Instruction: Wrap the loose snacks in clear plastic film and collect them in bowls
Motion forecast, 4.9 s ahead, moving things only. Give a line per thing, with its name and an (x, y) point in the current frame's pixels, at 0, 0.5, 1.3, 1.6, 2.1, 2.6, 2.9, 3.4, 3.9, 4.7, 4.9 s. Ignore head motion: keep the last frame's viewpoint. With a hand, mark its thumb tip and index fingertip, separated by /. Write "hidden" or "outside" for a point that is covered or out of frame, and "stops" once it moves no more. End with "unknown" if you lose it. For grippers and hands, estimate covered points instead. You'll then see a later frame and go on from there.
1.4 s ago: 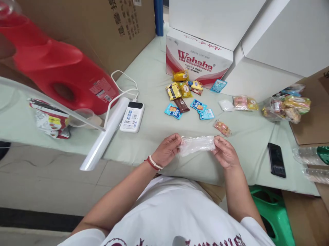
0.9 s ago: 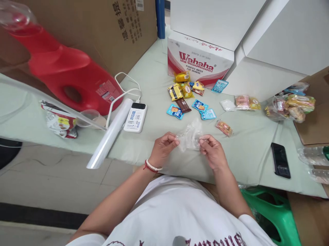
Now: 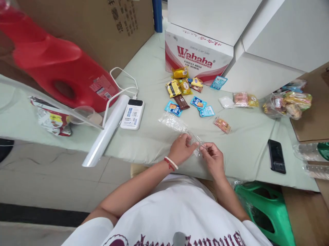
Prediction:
clear plastic film sheet: (181, 128) (184, 138) (181, 136) (181, 136) (181, 130) (180, 132) (179, 133) (180, 136) (175, 138) (186, 149) (186, 143)
left hand: (197, 143)/(191, 143) (182, 138)/(177, 141) (181, 137)/(177, 142) (179, 138)/(172, 138) (185, 147)/(185, 149) (182, 142)/(180, 146) (176, 148)/(172, 137) (165, 129)/(161, 130) (165, 149)/(164, 151) (163, 128)/(164, 135) (171, 130)/(176, 133)
right hand: (201, 147)/(203, 148) (207, 146)/(200, 148) (190, 148)/(190, 151) (195, 144)/(195, 148) (196, 145)/(194, 146) (191, 147)/(196, 137) (194, 145)/(194, 145) (196, 150)/(197, 148) (183, 131)/(184, 132) (208, 139)/(207, 142) (201, 144)/(202, 129)

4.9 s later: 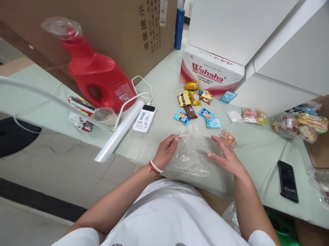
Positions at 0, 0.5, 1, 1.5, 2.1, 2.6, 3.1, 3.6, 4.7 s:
clear plastic film sheet: (191, 152) (184, 152) (191, 154) stops
yellow wrapped cake snack: (194, 98) (194, 98) (194, 98) (194, 97) (200, 148) (193, 141) (188, 145) stops
dark blue snack packet: (200, 93) (200, 93) (200, 93) (200, 93) (200, 93) (200, 93) (200, 93) (200, 93) (192, 135)
left hand: (179, 138)/(182, 141) (152, 130)/(153, 133) (178, 138)/(179, 129) (177, 142)/(178, 131) (172, 142)/(171, 129) (171, 148)/(176, 136) (167, 156)/(171, 144) (167, 156)/(171, 144) (165, 154)/(166, 139)
right hand: (206, 155)/(208, 140) (209, 132)/(210, 135) (212, 137)/(212, 142) (193, 102)/(198, 100) (204, 155)/(203, 146) (201, 146)/(195, 135) (212, 112)/(214, 110) (212, 113)/(216, 111) (195, 143)/(190, 132)

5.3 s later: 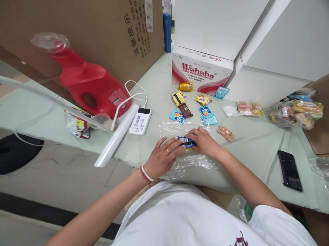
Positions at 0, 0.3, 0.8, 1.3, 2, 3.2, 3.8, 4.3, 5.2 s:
clear plastic film sheet: (188, 153) (186, 153) (186, 142) (186, 141) (178, 138) (190, 144) (177, 138) (174, 138) (176, 141)
dark blue snack packet: (187, 141) (190, 140) (185, 140) (183, 139) (183, 141) (187, 145) (179, 140) (180, 141) (178, 143)
left hand: (173, 155)/(186, 147) (178, 148)/(188, 145) (172, 148)/(188, 145) (177, 152)/(176, 151) (155, 137)/(154, 133) (182, 143)/(189, 139) (169, 135)/(167, 121) (160, 123)/(165, 122) (165, 133)/(164, 129)
right hand: (191, 146)/(184, 137) (192, 169)/(189, 155) (191, 138)/(187, 139) (190, 137)/(188, 138) (185, 135)/(186, 138) (192, 124)/(192, 126) (184, 149)/(177, 143) stops

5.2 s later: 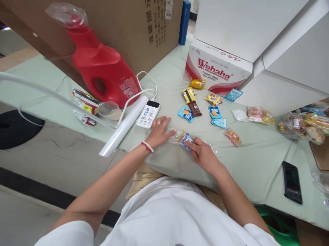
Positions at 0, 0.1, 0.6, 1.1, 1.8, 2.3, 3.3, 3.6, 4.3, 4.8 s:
clear plastic film sheet: (182, 139) (184, 139) (195, 140) (201, 146) (191, 139) (190, 139) (281, 133) (271, 119) (274, 121) (274, 121)
yellow wrapped cake snack: (181, 137) (182, 137) (191, 138) (199, 139) (190, 139) (183, 139) (283, 131) (273, 119) (277, 122) (277, 122)
dark blue snack packet: (187, 142) (187, 142) (191, 141) (196, 145) (190, 139) (189, 139) (273, 133) (268, 123) stops
clear plastic film sheet: (240, 115) (240, 115) (240, 115) (240, 115) (240, 115) (240, 115) (240, 115) (240, 115) (244, 112) (213, 143)
left hand: (173, 130)/(172, 125) (174, 136)/(172, 133) (189, 139)/(193, 143) (193, 143)/(193, 139) (191, 142)/(187, 129) (190, 142)/(187, 128) (169, 153)/(172, 147) (169, 153)/(175, 150) (168, 151)/(171, 149) (213, 146)/(208, 148)
right hand: (192, 149)/(183, 144) (192, 149)/(183, 144) (192, 152)/(183, 148) (217, 154)/(212, 148) (196, 146)/(192, 145) (195, 144)/(193, 143) (280, 136)/(286, 133) (279, 123)/(276, 123) (241, 117)/(245, 118) (218, 145)/(219, 148)

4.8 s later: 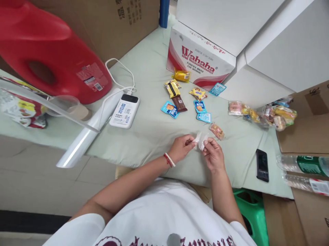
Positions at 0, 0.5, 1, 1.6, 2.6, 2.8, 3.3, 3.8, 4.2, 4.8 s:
clear plastic film sheet: (199, 140) (191, 137) (188, 140) (186, 145) (187, 157) (186, 157) (185, 148) (179, 147) (181, 146) (174, 152)
small folded plastic film: (204, 139) (219, 123) stops
left hand: (199, 143)/(195, 145) (188, 143)/(188, 144) (173, 136)/(169, 138) (184, 149)/(178, 151) (183, 150)/(176, 150) (176, 149)/(170, 148) (172, 148)/(166, 147) (165, 136)/(165, 128) (175, 142)/(176, 144) (164, 133)/(161, 134)
right hand: (203, 142)/(205, 144) (197, 138)/(198, 135) (202, 148)/(202, 148) (197, 159)/(194, 157) (194, 163)/(194, 149) (209, 158)/(206, 154) (203, 143)/(196, 154) (185, 146)/(185, 141) (184, 145)/(183, 147) (193, 146)/(193, 147)

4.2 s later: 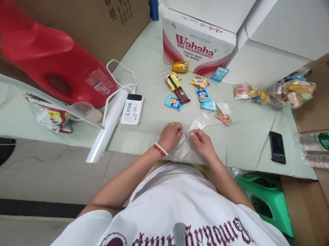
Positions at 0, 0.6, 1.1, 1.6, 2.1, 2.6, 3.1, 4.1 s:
clear plastic film sheet: (188, 135) (181, 141) (184, 140) (181, 139) (180, 136) (185, 138) stops
left hand: (182, 132)/(183, 134) (169, 124)/(167, 126) (162, 134)/(159, 129) (174, 136)/(173, 123) (167, 132)/(163, 120) (170, 136)/(169, 122) (168, 146)/(169, 131) (167, 144)/(169, 132)
right hand: (190, 134)/(190, 136) (199, 133)/(200, 135) (216, 140)/(211, 138) (203, 127)/(203, 124) (196, 142)/(193, 133) (199, 156)/(194, 145) (171, 108)/(171, 101) unknown

